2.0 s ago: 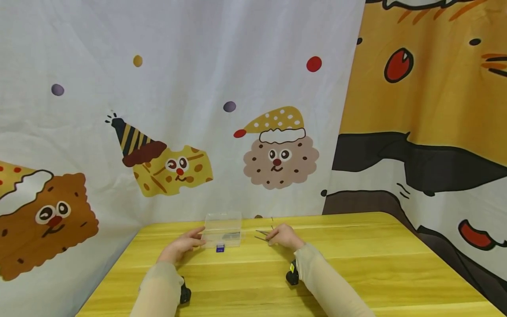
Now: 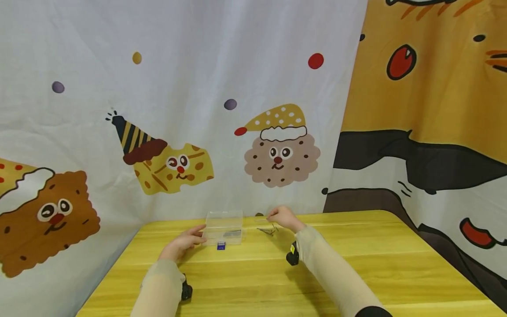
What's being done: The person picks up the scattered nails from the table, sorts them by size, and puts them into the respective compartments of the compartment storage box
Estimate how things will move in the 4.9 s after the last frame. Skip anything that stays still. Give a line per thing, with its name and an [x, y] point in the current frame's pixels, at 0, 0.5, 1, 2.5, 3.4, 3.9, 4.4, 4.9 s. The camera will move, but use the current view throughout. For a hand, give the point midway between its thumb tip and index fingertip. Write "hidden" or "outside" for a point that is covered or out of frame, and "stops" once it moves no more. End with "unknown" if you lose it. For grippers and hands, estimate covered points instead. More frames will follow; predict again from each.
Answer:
long metal nail: [261, 221] [259, 216] [253, 216] [235, 225] [231, 231] [232, 231] hidden hidden
right hand: [268, 221] [266, 217] [262, 215] [244, 226] [244, 229] [243, 230] [259, 224] [268, 230]

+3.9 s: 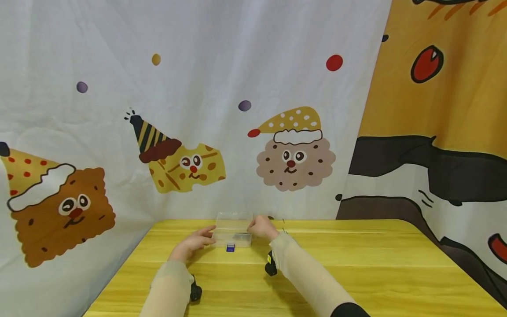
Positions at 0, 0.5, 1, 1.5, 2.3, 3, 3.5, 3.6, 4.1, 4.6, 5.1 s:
long metal nail: [274, 235] [274, 235] [274, 235] [274, 235] [275, 235] [279, 224] [269, 220] [267, 220] [252, 222] [246, 228] [245, 232]
right hand: [253, 233] [269, 228] [279, 234] [283, 241] [283, 242] [288, 225] [282, 220] [277, 220] [261, 222] [255, 227] [253, 230]

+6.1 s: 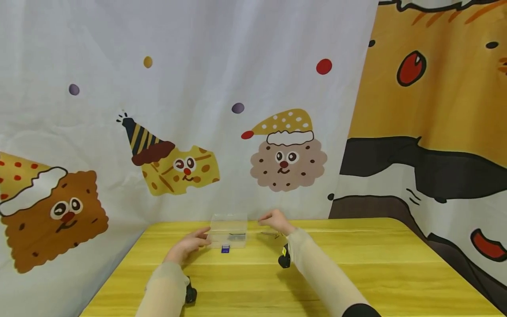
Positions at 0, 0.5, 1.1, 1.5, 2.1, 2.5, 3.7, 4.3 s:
long metal nail: [269, 233] [269, 233] [269, 233] [268, 234] [268, 231] [267, 221] [253, 223] [241, 230]
right hand: [260, 223] [277, 230] [276, 237] [276, 237] [276, 232] [275, 224] [260, 223] [249, 229]

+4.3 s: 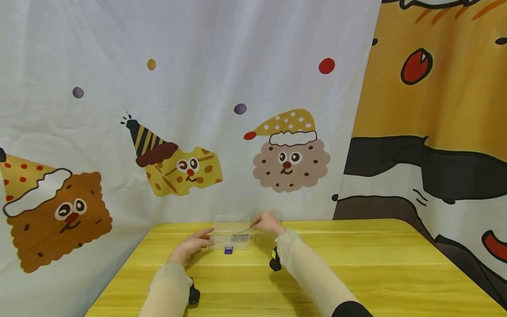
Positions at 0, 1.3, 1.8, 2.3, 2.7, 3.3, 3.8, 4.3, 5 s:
right hand: [252, 229] [250, 231] [263, 225] [280, 228] [286, 233] [286, 237] [286, 237] [286, 237] [286, 232]

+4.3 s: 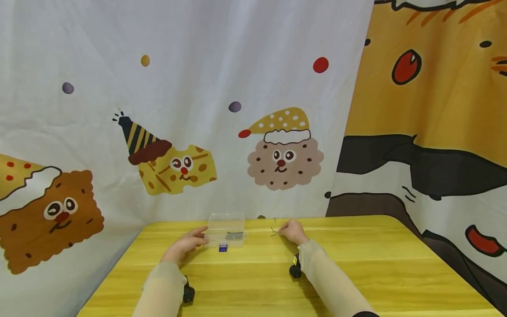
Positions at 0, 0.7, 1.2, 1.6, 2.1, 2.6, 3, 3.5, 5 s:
short metal nail: [277, 232] [277, 227] [274, 220] [269, 219] [262, 221] [254, 224] [247, 227] [241, 229] [239, 233]
right hand: [280, 234] [280, 229] [277, 224] [272, 221] [265, 223] [257, 226] [251, 228] [244, 232] [243, 233]

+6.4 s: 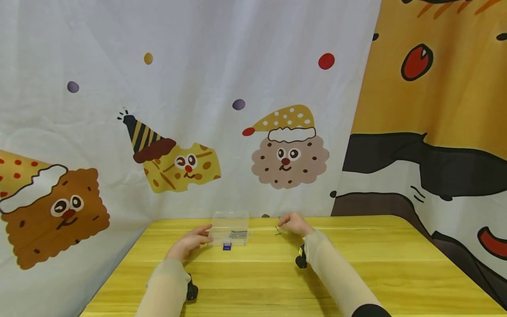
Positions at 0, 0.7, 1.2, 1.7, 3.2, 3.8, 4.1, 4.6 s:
short metal nail: [278, 234] [278, 234] [277, 235] [277, 228] [261, 225] [246, 230] [242, 232] [240, 234]
right hand: [281, 228] [281, 235] [281, 236] [280, 229] [264, 226] [250, 232] [250, 235] [243, 237]

